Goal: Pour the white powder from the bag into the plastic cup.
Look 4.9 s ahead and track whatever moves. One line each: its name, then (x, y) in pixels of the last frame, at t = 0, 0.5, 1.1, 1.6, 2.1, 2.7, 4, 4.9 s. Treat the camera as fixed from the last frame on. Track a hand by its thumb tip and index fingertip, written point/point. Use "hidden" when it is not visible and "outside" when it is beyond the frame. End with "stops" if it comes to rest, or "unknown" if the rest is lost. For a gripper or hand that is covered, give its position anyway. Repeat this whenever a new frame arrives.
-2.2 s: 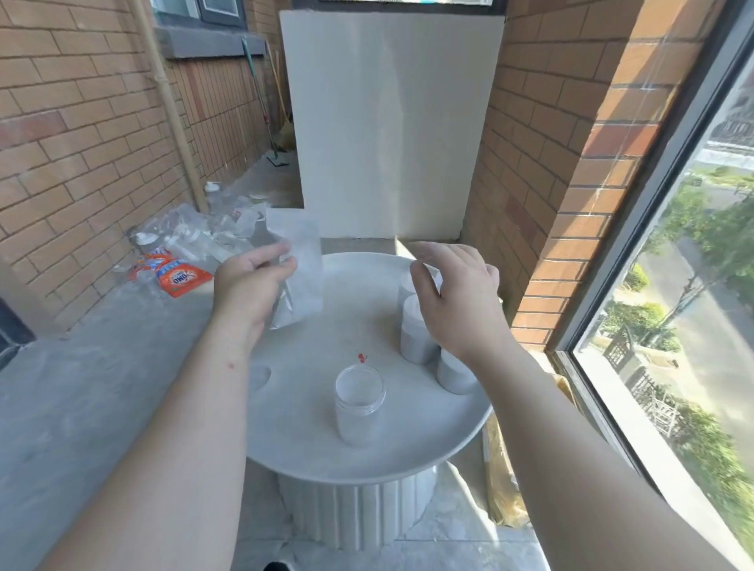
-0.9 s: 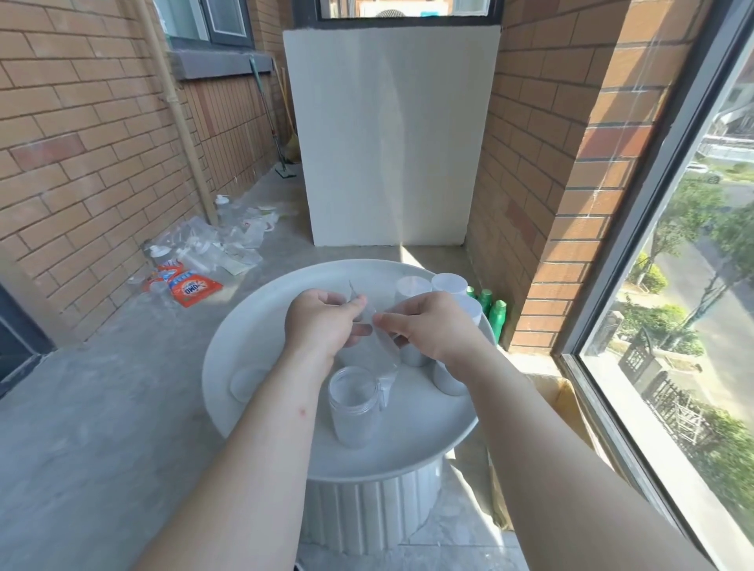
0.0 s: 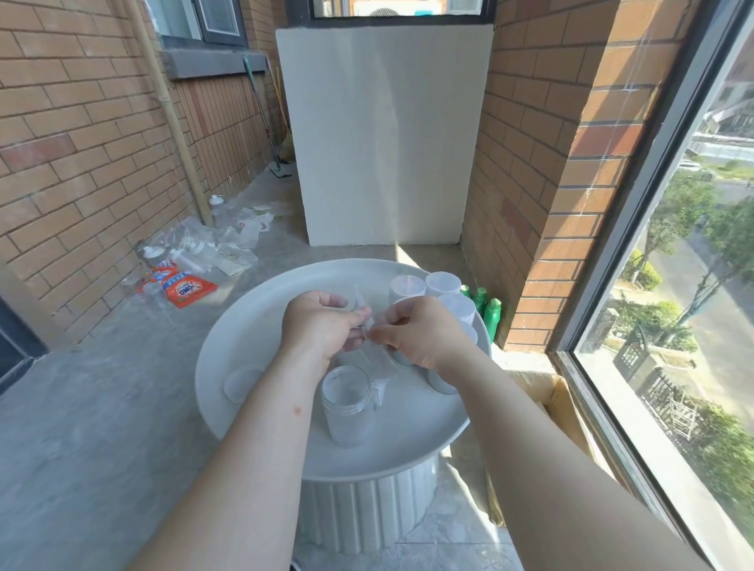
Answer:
translucent plastic bag of white powder: (371, 350) (372, 349) (373, 349) (375, 344) (391, 351) (384, 308) (443, 269) (431, 280)
open clear plastic cup: (348, 405) (348, 405) (348, 405) (348, 405) (348, 405) (348, 405) (347, 409) (337, 387)
left hand: (370, 310)/(347, 303) (365, 326)/(343, 302) (367, 323)/(341, 302) (327, 309)/(324, 282) (410, 343)/(401, 323) (372, 248)/(377, 256) (379, 356)/(342, 339) (446, 368)/(453, 332)
right hand: (371, 334)/(381, 338) (364, 332)/(379, 337) (395, 328)/(394, 345) (428, 309)/(423, 321) (430, 310)/(419, 321) (436, 289)/(425, 358) (489, 281)/(439, 296) (521, 264)/(478, 304)

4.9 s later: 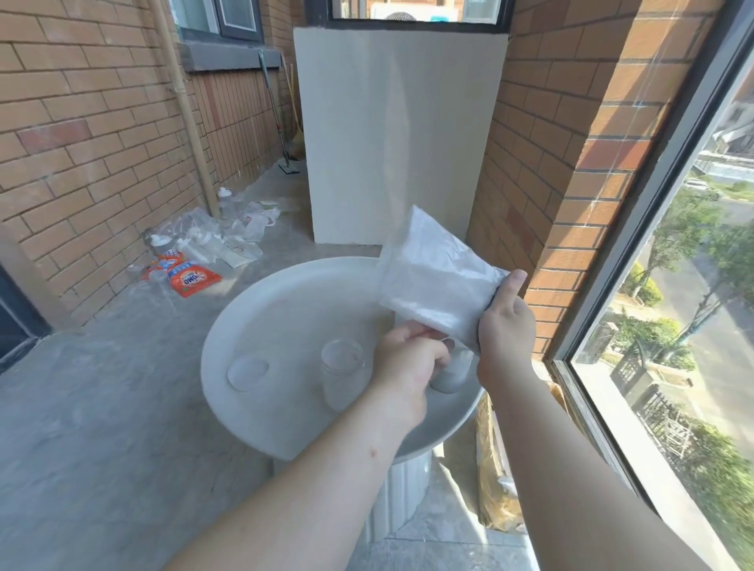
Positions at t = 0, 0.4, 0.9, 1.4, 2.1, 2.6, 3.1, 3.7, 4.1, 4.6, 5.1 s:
translucent plastic bag of white powder: (436, 280) (417, 305) (397, 311) (393, 314) (391, 315) (387, 314) stops
left hand: (446, 365)/(454, 331) (433, 367)/(430, 335) (422, 366)/(420, 335) (426, 368)/(427, 333) (431, 368)/(436, 333) (434, 368)/(438, 333) (433, 366)/(440, 327) (436, 366)/(443, 330) (435, 366)/(443, 329) (434, 365)/(441, 327) (426, 366)/(431, 333)
right hand: (523, 269)/(480, 306) (491, 271)/(474, 305) (463, 274)/(453, 295) (463, 273)/(451, 287) (465, 271)/(450, 282) (460, 271)/(446, 284) (452, 271)/(441, 286) (468, 264)/(450, 264) (460, 261)/(451, 272) (459, 262)/(447, 279) (455, 254)/(441, 268)

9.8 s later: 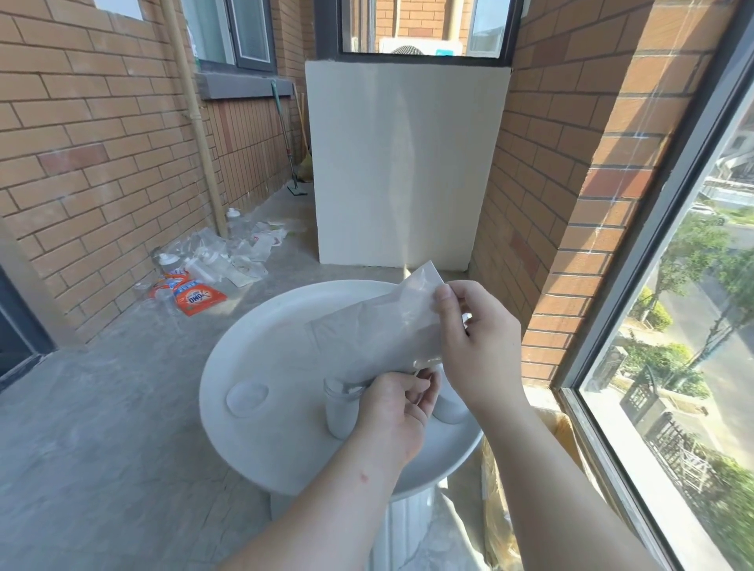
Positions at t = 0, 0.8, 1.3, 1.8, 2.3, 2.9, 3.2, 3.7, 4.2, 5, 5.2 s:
left hand: (429, 394)/(427, 359) (430, 392)/(428, 359) (434, 392)/(432, 358) (436, 393)/(435, 358) (440, 388)/(439, 353) (451, 377)/(449, 343) (449, 372)/(449, 340) (441, 376)/(438, 346) (440, 380)/(435, 349) (442, 374)/(440, 344) (443, 374)/(441, 344)
right hand: (448, 287)/(438, 305) (449, 286)/(440, 304) (444, 291)/(435, 304) (447, 290)/(438, 302) (445, 292)/(437, 304) (450, 295)/(442, 309) (452, 305)/(446, 322) (444, 301)/(436, 313) (447, 299)/(440, 312) (443, 306)/(438, 318) (449, 303)/(443, 317)

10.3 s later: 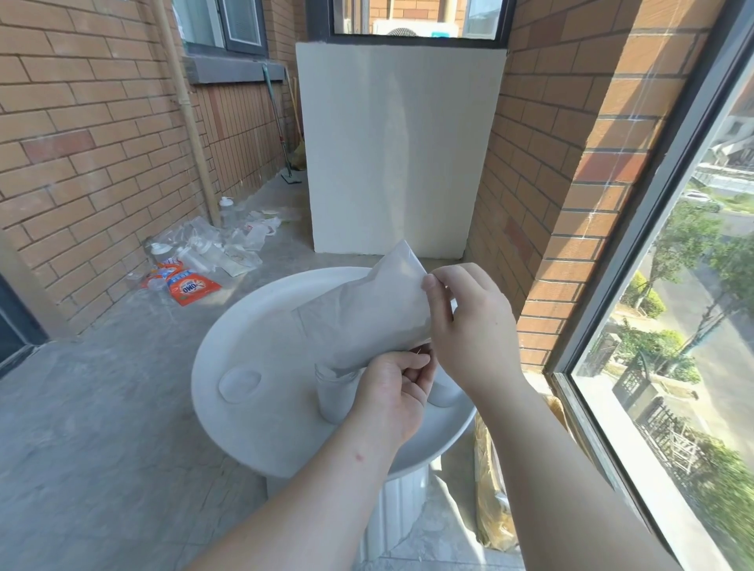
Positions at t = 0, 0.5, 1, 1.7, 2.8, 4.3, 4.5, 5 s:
right hand: (438, 275)/(434, 291) (436, 275)/(431, 289) (432, 284)/(428, 295) (442, 299)/(440, 309) (436, 288)/(433, 296) stops

